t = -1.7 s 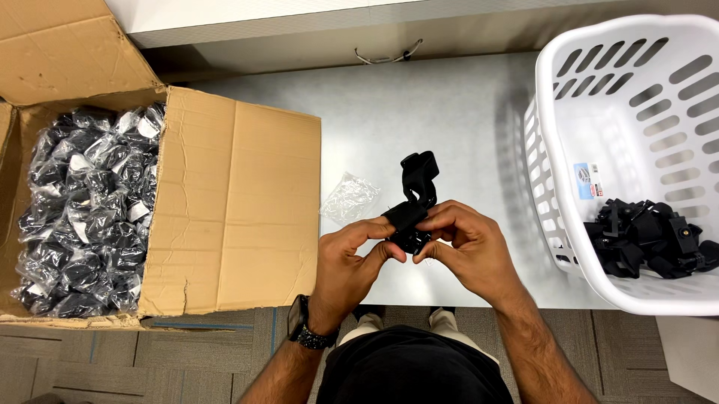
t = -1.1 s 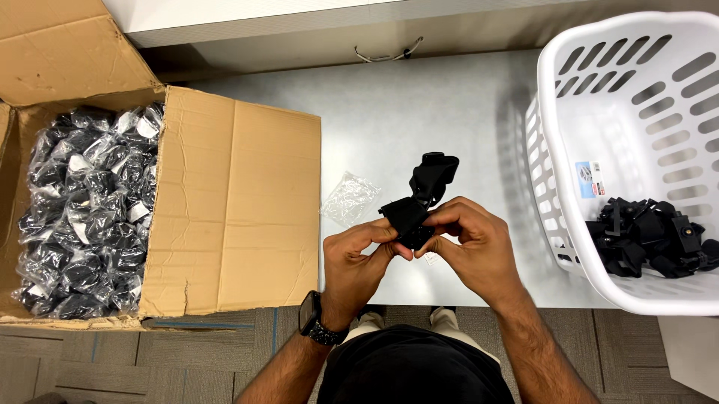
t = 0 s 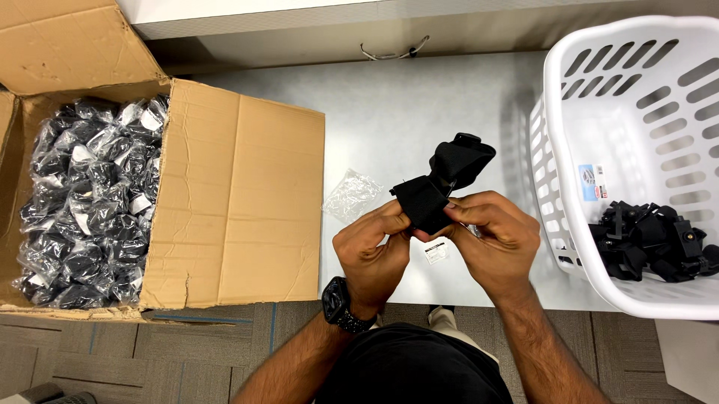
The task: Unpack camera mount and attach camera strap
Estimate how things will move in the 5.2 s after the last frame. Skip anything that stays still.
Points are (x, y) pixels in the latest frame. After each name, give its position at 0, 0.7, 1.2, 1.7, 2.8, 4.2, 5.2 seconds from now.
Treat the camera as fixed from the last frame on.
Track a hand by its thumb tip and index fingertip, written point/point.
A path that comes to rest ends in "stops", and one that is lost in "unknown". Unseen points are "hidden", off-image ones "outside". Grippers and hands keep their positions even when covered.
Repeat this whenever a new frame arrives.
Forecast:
black strap with camera mount: (436, 194) (422, 195) (424, 195) (426, 253) (429, 216) (412, 235) (421, 232)
left hand: (408, 212)/(417, 221) (398, 218)/(407, 219) (418, 216)/(410, 217) (434, 258)/(426, 230) (430, 205)/(433, 209) (393, 237)/(411, 228) (419, 228)/(427, 228)
right hand: (435, 221)/(449, 209) (427, 227)/(444, 211) (430, 231)/(444, 209) (453, 246)/(441, 240) (448, 211)/(452, 204) (462, 234)/(455, 222) (444, 228)/(454, 214)

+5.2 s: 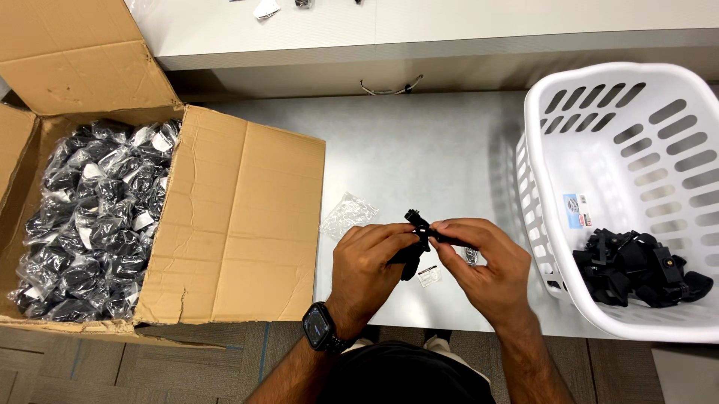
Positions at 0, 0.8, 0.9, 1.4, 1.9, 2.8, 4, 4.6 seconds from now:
black strap with camera mount: (412, 244) (395, 212) (396, 213) (406, 234) (405, 252) (415, 255) (416, 255) (407, 257)
black thumbscrew: (446, 238) (429, 237) (431, 237) (441, 226) (419, 231) (440, 238) (426, 230) (426, 229)
left hand: (410, 240)/(417, 239) (408, 229)/(414, 237) (410, 230)/(417, 238) (423, 249)/(403, 220) (405, 231)/(417, 219) (412, 238)/(430, 227) (411, 237)/(417, 224) (398, 233)/(411, 218)
right hand: (433, 238)/(441, 225) (417, 233)/(427, 233) (423, 233)/(422, 225) (437, 222)/(425, 211) (424, 232)/(417, 226) (455, 212)/(441, 183) (432, 224)/(428, 183) (433, 236)/(432, 224)

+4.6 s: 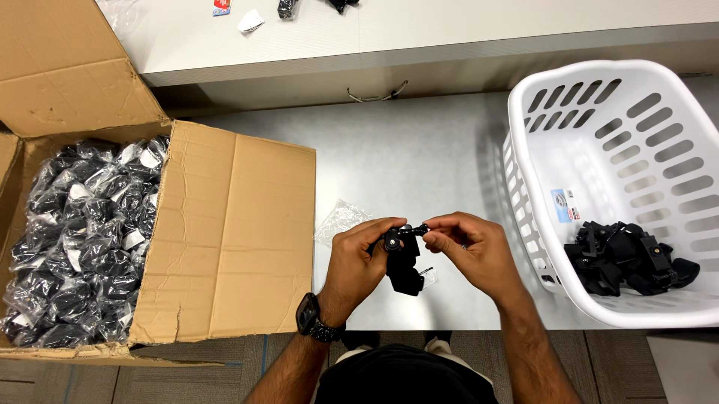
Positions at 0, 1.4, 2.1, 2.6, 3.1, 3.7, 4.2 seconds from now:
black strap with camera mount: (402, 259) (390, 244) (423, 236) (440, 256) (448, 242) (382, 243) (370, 248)
black thumbscrew: (419, 230) (416, 221) (448, 210) (461, 228) (469, 217) (411, 223) (399, 228)
left hand: (393, 236)/(404, 220) (391, 222)/(392, 206) (421, 212)/(423, 196) (434, 233)/(436, 216) (442, 222)/(442, 206) (380, 224)/(382, 213) (370, 228)/(363, 224)
right hand: (426, 237)/(425, 225) (419, 230)/(415, 211) (448, 219)/(448, 203) (464, 233)/(462, 221) (472, 222)/(471, 207) (414, 228)/(411, 223) (409, 222)/(396, 239)

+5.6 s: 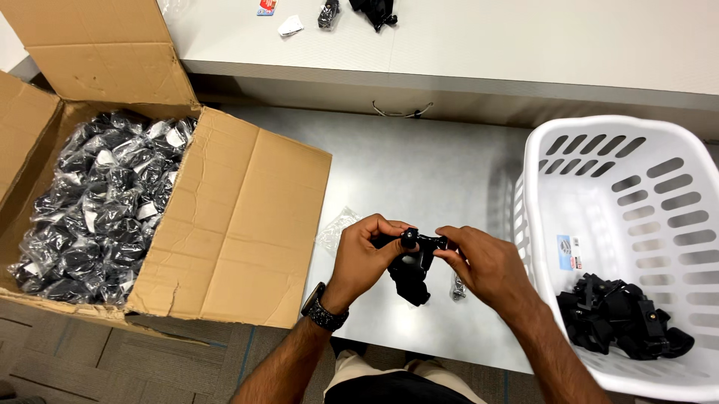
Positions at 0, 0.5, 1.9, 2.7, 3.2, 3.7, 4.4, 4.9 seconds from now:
black strap with camera mount: (410, 266) (391, 274) (386, 273) (389, 273) stops
black thumbscrew: (440, 242) (422, 250) (419, 245) (419, 252) (423, 251) (420, 247) (418, 247) (416, 250)
left hand: (415, 242)/(403, 237) (400, 249)/(389, 244) (389, 243)/(380, 241) (398, 251)/(385, 244) stops
right hand: (438, 248)/(438, 233) (421, 255)/(436, 265) (420, 253)/(420, 249) (427, 234)/(434, 274) (421, 255)/(427, 245) (416, 254)/(426, 245) (426, 245)/(426, 257) (428, 249)/(430, 279)

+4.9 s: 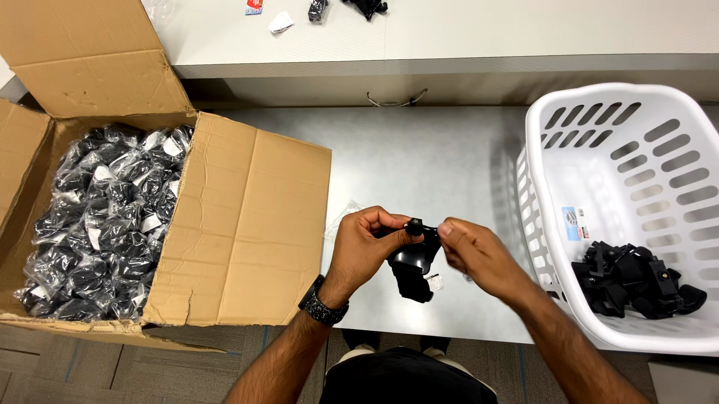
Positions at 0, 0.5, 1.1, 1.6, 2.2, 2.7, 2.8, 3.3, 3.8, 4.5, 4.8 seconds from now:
black strap with camera mount: (413, 258) (409, 261) (409, 256) (412, 258) (408, 268) (411, 266) (411, 265) (426, 260) (417, 260) (393, 266) (404, 261)
black thumbscrew: (435, 230) (438, 233) (436, 230) (430, 233) (435, 236) (439, 239) (439, 239) (445, 244) (432, 252) (408, 254) (418, 253)
small black part in clear bag: (475, 263) (475, 263) (475, 263) (475, 263) (475, 263) (475, 263) (475, 263) (475, 263) (475, 263) (474, 233) (468, 202)
left hand: (422, 234)/(407, 227) (420, 236)/(406, 229) (415, 231)/(403, 226) (418, 235)/(406, 229) (417, 240)/(406, 236) (422, 242)/(409, 233) (421, 242)/(408, 235) (425, 247)/(413, 240) (413, 257)/(399, 250) (395, 261)/(386, 255) (407, 260)/(400, 254)
right hand: (447, 227)/(451, 257) (436, 234)/(448, 244) (428, 235)/(439, 238) (439, 229)/(449, 260) (434, 242)/(439, 233) (439, 241)/(449, 261) (440, 239)/(448, 260) (472, 217)/(475, 219) (464, 284)/(458, 274) (468, 264)/(463, 262) (464, 258)/(459, 253)

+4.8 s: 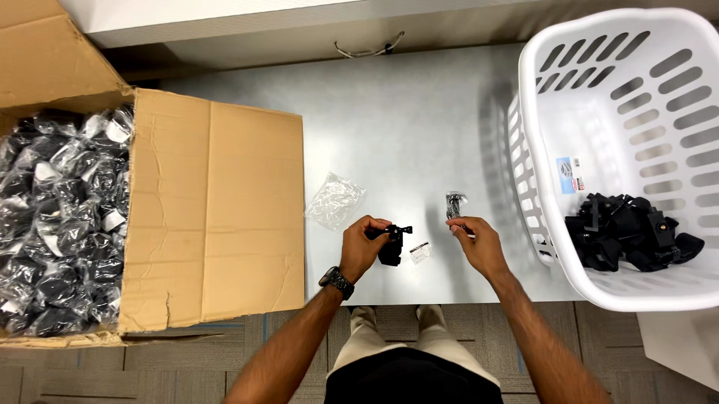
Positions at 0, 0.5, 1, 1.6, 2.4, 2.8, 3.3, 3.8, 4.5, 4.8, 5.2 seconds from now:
black strap with camera mount: (390, 244) (395, 230) (392, 232) (383, 268) stops
small black part in clear bag: (455, 206) (441, 194) (440, 194) (413, 208) (388, 233) (386, 245) (386, 245) (391, 241) (397, 236) (393, 237) (404, 252)
left hand: (394, 237)/(386, 232) (397, 229)/(396, 226) (392, 229)/(391, 226) (400, 214)/(406, 212) (396, 229)/(385, 196) (393, 230)/(385, 196) (399, 232)/(389, 203) (408, 249)/(404, 211) (411, 251)/(405, 212) (410, 249)/(401, 212) (400, 224)/(404, 221)
right hand: (455, 227)/(449, 222) (444, 222)/(439, 217) (443, 225)/(438, 219) (416, 237)/(410, 231) (405, 235)/(407, 222) (402, 230)/(401, 219) (405, 228)/(401, 219) (423, 216)/(418, 216) (423, 213)/(415, 214) (413, 215)/(409, 216) (415, 214)/(413, 213)

